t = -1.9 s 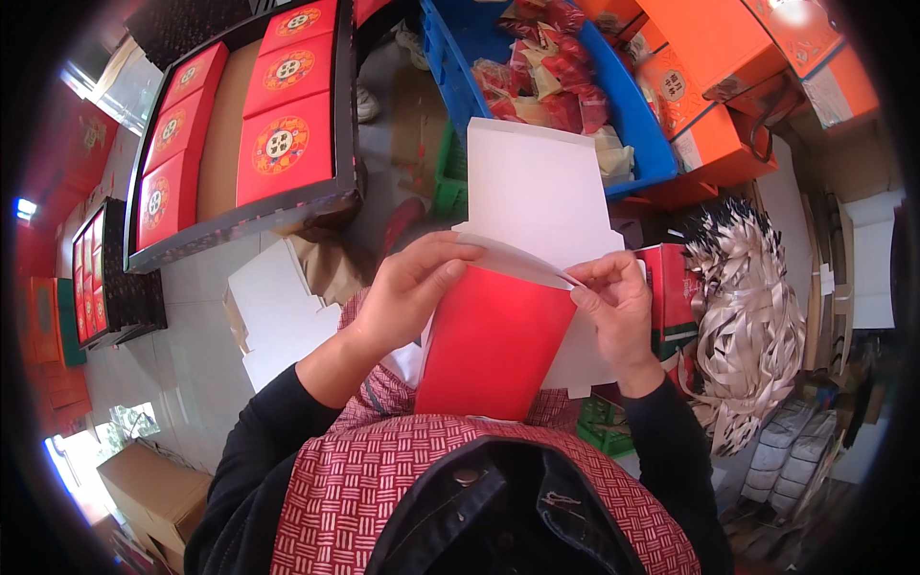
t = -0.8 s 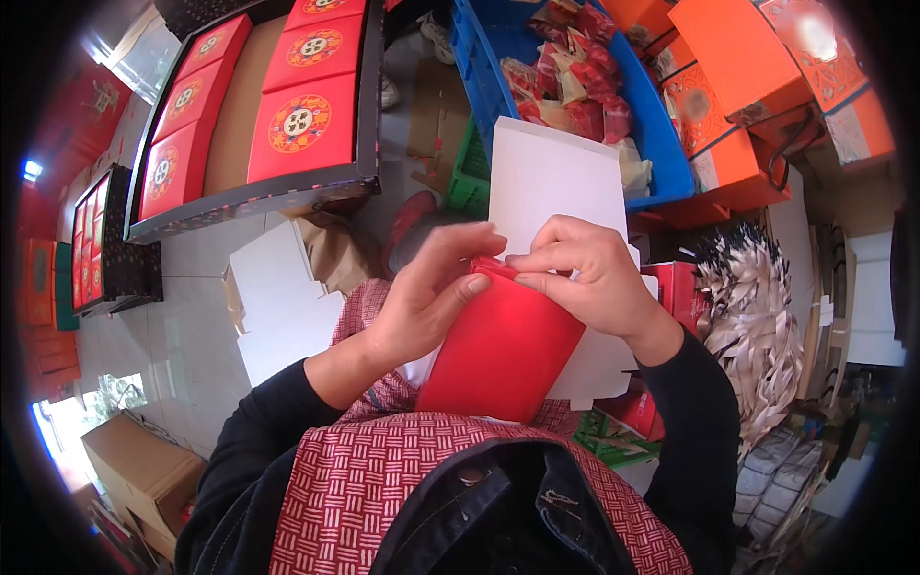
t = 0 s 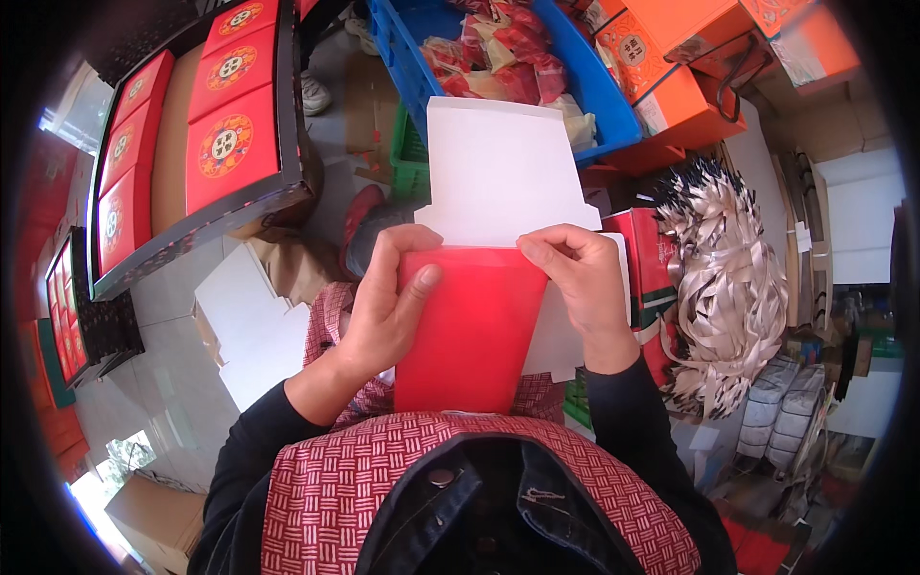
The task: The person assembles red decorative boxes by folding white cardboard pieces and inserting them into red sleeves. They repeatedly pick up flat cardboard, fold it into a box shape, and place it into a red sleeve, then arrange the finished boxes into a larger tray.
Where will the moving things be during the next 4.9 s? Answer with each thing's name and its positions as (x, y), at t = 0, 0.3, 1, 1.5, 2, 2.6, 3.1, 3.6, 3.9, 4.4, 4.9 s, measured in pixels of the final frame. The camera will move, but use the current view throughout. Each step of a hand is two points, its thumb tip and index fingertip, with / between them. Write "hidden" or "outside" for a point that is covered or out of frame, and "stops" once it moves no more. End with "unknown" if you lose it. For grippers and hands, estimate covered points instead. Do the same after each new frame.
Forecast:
red decorated box: (467, 331) (469, 329) (468, 334) (461, 335) (441, 342) (243, 231) (109, 178) (141, 171) (138, 174) (138, 161) (190, 141)
left hand: (433, 266)/(431, 243) (440, 274)/(445, 249) (440, 275)/(442, 262) (460, 285)/(447, 249) (421, 220)/(422, 213) (256, 214)/(278, 201) (121, 175)/(108, 166) (144, 173)/(150, 183) (150, 163)/(156, 187) (157, 131)/(154, 133) (177, 116)/(189, 95)
right hand: (525, 243)/(521, 242) (517, 238)/(524, 249) (527, 256)/(530, 259) (536, 275)/(525, 267) (511, 264)/(490, 238) (350, 232)/(346, 200) (403, 234)/(406, 196) (390, 256)/(382, 248) (345, 249)/(340, 238) (223, 166)/(216, 148) (180, 152)/(167, 96)

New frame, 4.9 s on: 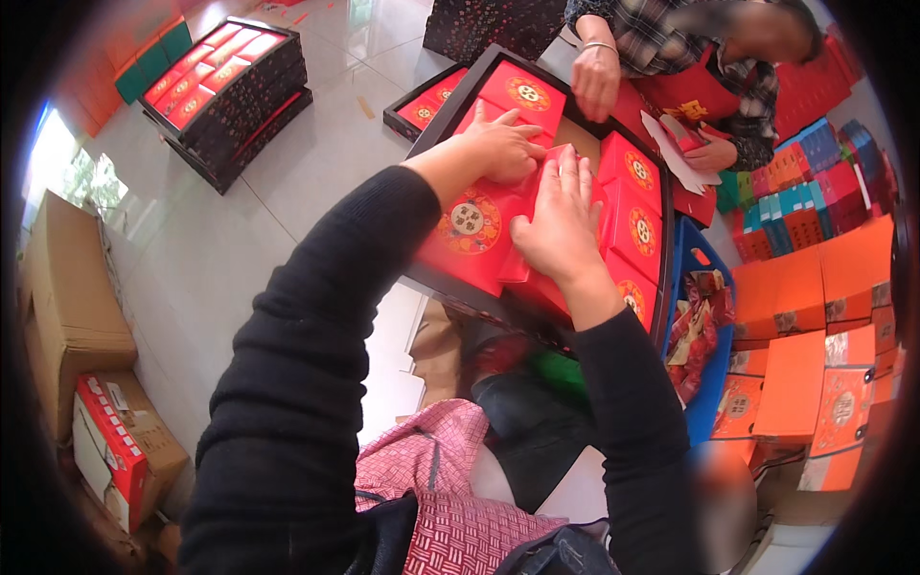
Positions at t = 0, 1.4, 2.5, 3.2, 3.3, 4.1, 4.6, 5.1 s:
red decorated box: (546, 230) (556, 246) (548, 255) (560, 174) stops
red and white folding carton: (579, 492) (579, 492) (579, 492) (579, 492) (579, 492) (614, 498) (653, 509) (613, 493)
left hand: (529, 167)/(541, 157) (529, 213)/(538, 158) (581, 215)/(567, 182) (514, 452)/(541, 440) (516, 512)/(552, 498) (551, 525)/(559, 526) (603, 471)/(620, 465) (582, 465)/(602, 466)
right hand: (527, 219)/(560, 159) (532, 216)/(568, 155) (652, 344)/(663, 319) (531, 546)/(563, 523) (535, 538)/(565, 518) outside outside (657, 557)/(656, 553)

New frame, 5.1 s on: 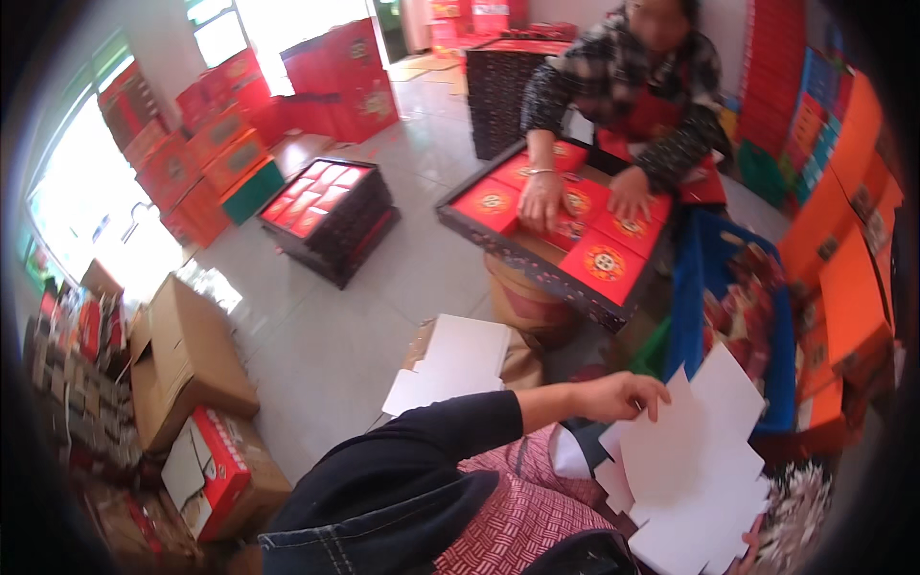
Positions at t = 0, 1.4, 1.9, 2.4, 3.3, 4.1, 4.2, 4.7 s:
red and white folding carton: (693, 467) (685, 437) (694, 434) (631, 496) (628, 484) (617, 480) stops
left hand: (634, 418)/(652, 414) (654, 445)/(668, 411) (663, 421)/(662, 407) (622, 472)/(640, 439) (620, 452)/(624, 441) (621, 440)/(623, 441) (622, 434)/(624, 437) (625, 429)/(626, 436)
right hand: (757, 531)/(755, 527) (746, 417)/(739, 400) (748, 416)/(738, 402) (687, 467)/(680, 449) (655, 444)/(650, 433) (647, 447)/(645, 430) (654, 442)/(650, 421) (657, 448)/(650, 429)

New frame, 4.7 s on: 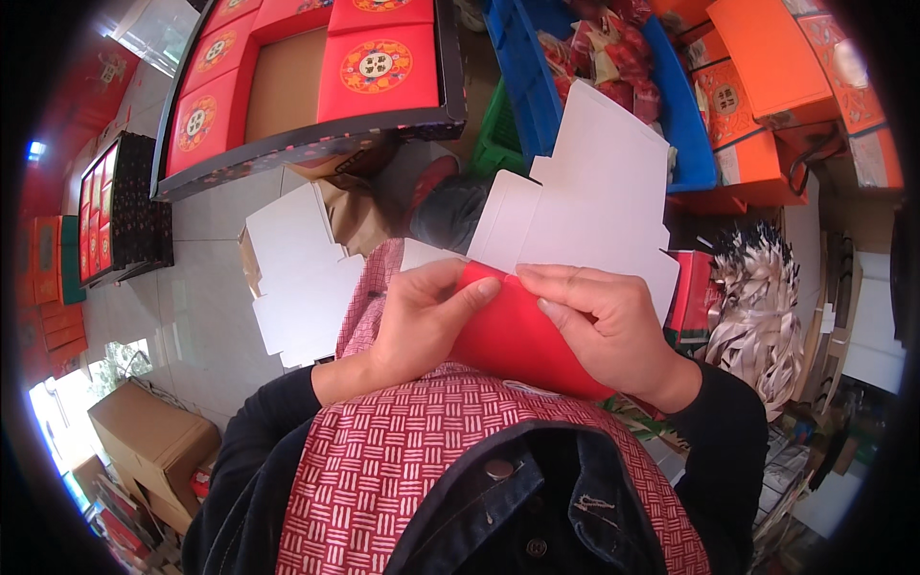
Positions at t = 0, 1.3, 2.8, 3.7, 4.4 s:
red and white folding carton: (523, 328) (581, 276) (579, 206) (565, 199) (590, 218)
left hand: (490, 283)/(499, 285) (586, 168)/(567, 170) (575, 276)/(575, 232) (566, 277)/(574, 251) (569, 309)/(577, 285)
right hand: (551, 300)/(526, 275) (636, 353)/(643, 252) (620, 266)/(618, 234) (610, 272)/(619, 237) (607, 261)/(620, 224)

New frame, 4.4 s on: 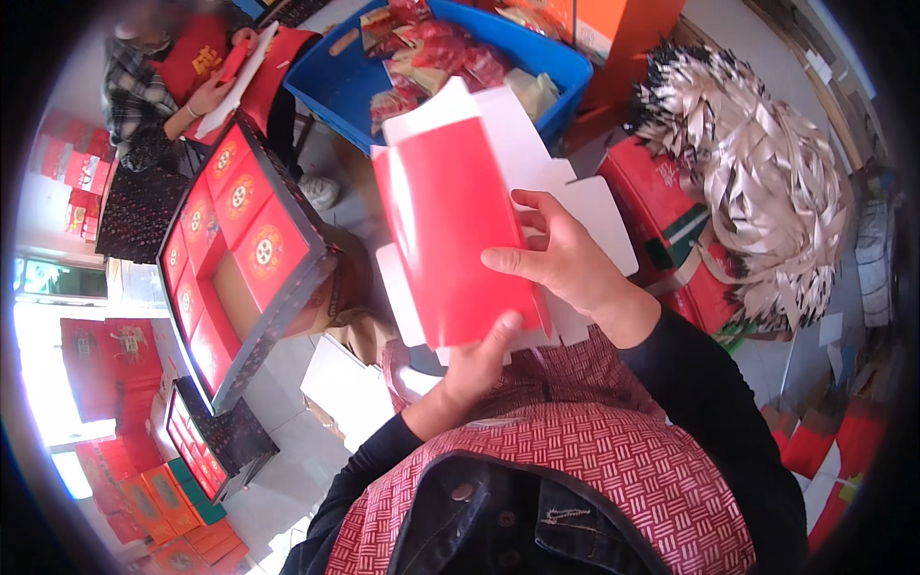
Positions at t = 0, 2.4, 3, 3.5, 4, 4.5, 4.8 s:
red and white folding carton: (460, 230) (471, 312) (457, 316) (456, 319) (471, 315) stops
left hand: (508, 313)/(509, 284) (410, 261)/(412, 232) (414, 277)/(375, 230) (416, 274)/(401, 251) (417, 269)/(404, 249) (402, 261)/(395, 244) (401, 263)/(395, 249)
right hand: (489, 257)/(501, 204) (435, 205)/(434, 210) (434, 238)/(398, 233) (434, 205)/(415, 201) (483, 223)/(470, 207) (485, 203)/(460, 190) (510, 206)/(500, 194)

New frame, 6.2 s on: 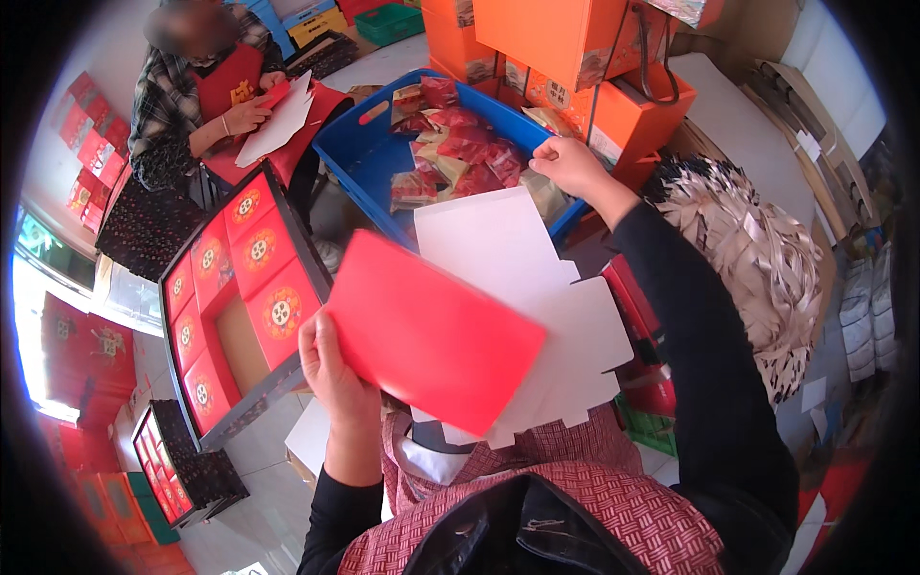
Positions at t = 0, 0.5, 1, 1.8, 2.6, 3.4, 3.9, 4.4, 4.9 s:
red and white folding carton: (431, 333) (477, 368) (454, 358) (509, 377) (507, 425) (492, 420) (490, 421) (499, 419) (504, 423)
red snack packet: hidden (490, 186) (585, 263) hidden hidden hidden hidden hidden hidden
left hand: (343, 320)/(346, 319) (424, 435)/(364, 364) (399, 439)/(366, 360) (465, 460)/(403, 405) (451, 373)/(470, 361) (457, 381)/(459, 365) (455, 387)/(444, 364) (458, 387)/(459, 368) (455, 383)/(461, 367)
right hand: (530, 163)/(536, 157) (507, 165)/(512, 148) (599, 252)/(582, 239) (582, 388)/(627, 296) (555, 365)/(540, 351) (487, 361)/(470, 353) (496, 361)/(470, 347) (517, 322)/(503, 316) (535, 353)/(524, 342)

